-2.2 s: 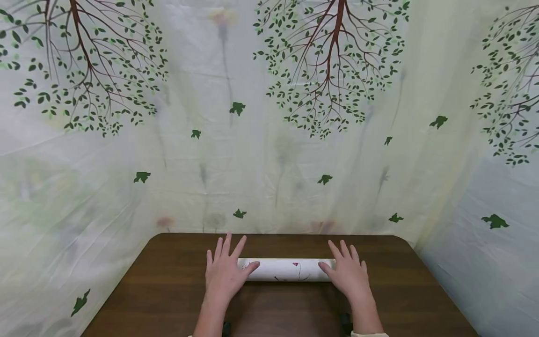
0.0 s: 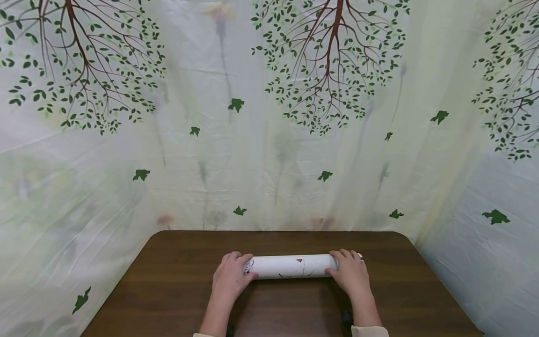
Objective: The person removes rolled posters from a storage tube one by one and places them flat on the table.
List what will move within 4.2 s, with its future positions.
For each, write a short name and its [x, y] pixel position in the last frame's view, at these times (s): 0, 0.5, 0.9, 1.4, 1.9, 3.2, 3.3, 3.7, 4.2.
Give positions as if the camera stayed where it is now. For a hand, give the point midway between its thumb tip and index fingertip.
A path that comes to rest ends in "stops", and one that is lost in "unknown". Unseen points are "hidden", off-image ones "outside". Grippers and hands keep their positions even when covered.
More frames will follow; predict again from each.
white printed storage tube: [293, 267] [298, 266] [302, 267] [306, 268] [309, 269] [315, 269] stops
left hand: [248, 265] [253, 267] [256, 268] [260, 272] [262, 275] [266, 274] stops
right hand: [321, 261] [323, 260] [325, 260] [328, 260] [329, 260] [285, 267] [283, 268] [280, 270] [279, 273]

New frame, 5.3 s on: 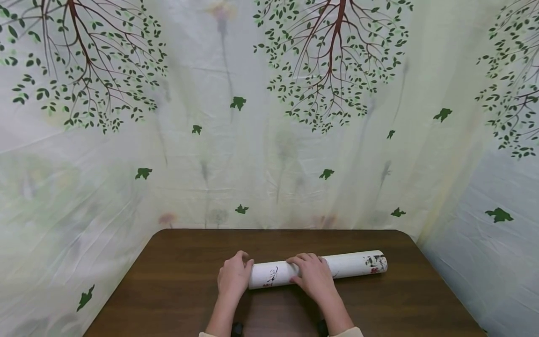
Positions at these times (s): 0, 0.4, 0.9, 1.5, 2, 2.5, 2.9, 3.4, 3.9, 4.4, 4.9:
white printed storage tube: [320, 269] [322, 267] [322, 268] [322, 267] [325, 268] [328, 267] [330, 267] [335, 266] [339, 266] [343, 265] [348, 265]
left hand: [243, 258] [244, 259] [243, 259] [244, 260] [244, 263] [246, 265] [248, 269] [244, 268] [241, 267] [238, 266] [235, 266]
right hand: [281, 271] [282, 270] [283, 270] [283, 270] [287, 268] [291, 268] [293, 267] [296, 266] [302, 266] [305, 265] [310, 264]

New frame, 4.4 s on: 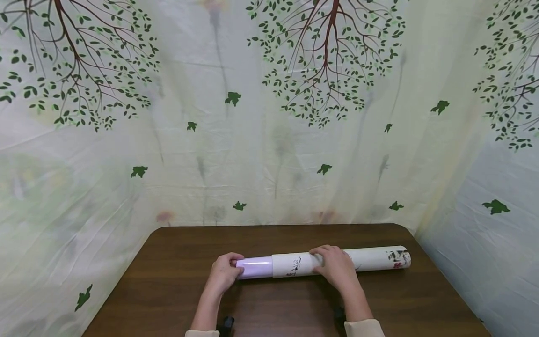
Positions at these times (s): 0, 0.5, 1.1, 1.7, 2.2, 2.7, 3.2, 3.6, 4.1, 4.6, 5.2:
white printed storage tube: [341, 261] [346, 261] [351, 261] [356, 262] [361, 262] [366, 263] [370, 265] [374, 265] [378, 267] [391, 271] [396, 275]
left hand: [235, 264] [233, 264] [227, 264] [222, 264] [219, 264] [217, 265] [213, 266] [212, 265] [209, 266] [206, 267] [205, 267]
right hand: [303, 261] [308, 260] [313, 261] [318, 260] [322, 260] [326, 261] [329, 261] [332, 261] [336, 261] [346, 260] [350, 257]

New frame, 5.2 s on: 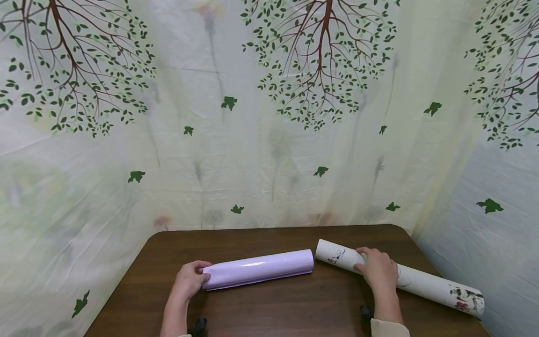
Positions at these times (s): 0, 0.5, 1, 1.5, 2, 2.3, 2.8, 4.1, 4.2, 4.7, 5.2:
white printed storage tube: [393, 275] [393, 276] [391, 277] [391, 277] [392, 277] [390, 275] [379, 268] [338, 253] [336, 252] [327, 250] [316, 246]
lavender paper poster: [259, 270] [260, 270] [260, 270] [260, 270] [262, 272] [264, 271] [271, 273] [280, 275] stops
left hand: [203, 270] [205, 271] [206, 271] [206, 271] [207, 271] [209, 271] [216, 272] [224, 271] stops
right hand: [348, 258] [348, 255] [373, 259] [406, 276] [413, 284] [412, 283] [398, 276] [356, 254] [354, 253] [344, 249] [335, 246]

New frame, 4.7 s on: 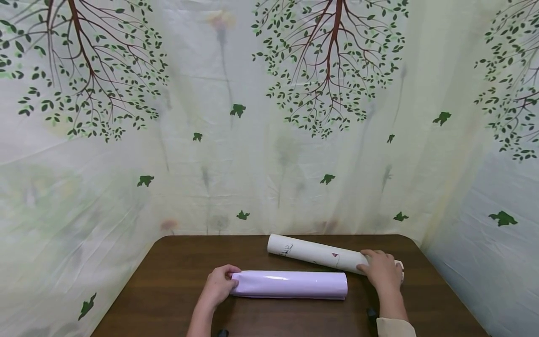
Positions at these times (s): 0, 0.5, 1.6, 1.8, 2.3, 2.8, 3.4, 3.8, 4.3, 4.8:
white printed storage tube: [334, 258] [322, 254] [309, 251] stops
right hand: [351, 258] [342, 254] [331, 251] [330, 250] [331, 248] [337, 251] [341, 260] [342, 265] [337, 267] [332, 271]

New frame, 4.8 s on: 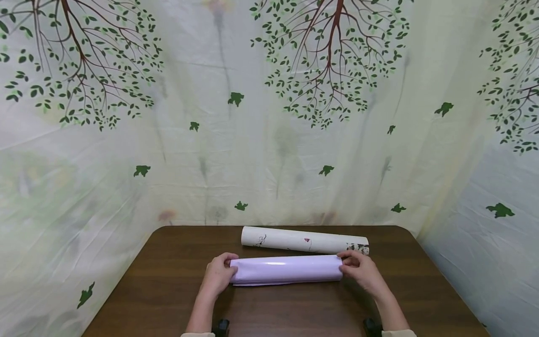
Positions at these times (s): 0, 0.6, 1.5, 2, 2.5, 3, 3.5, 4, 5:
lavender paper poster: [286, 269] [287, 268] [287, 269] [285, 267] [280, 266] [275, 263] [271, 253] [282, 251] [289, 261]
left hand: [229, 263] [259, 257] [281, 274] [287, 273] [282, 266] [272, 254] [262, 242] [260, 237] [254, 236]
right hand: [330, 262] [330, 261] [329, 256] [324, 251] [326, 246] [331, 245] [314, 246] stops

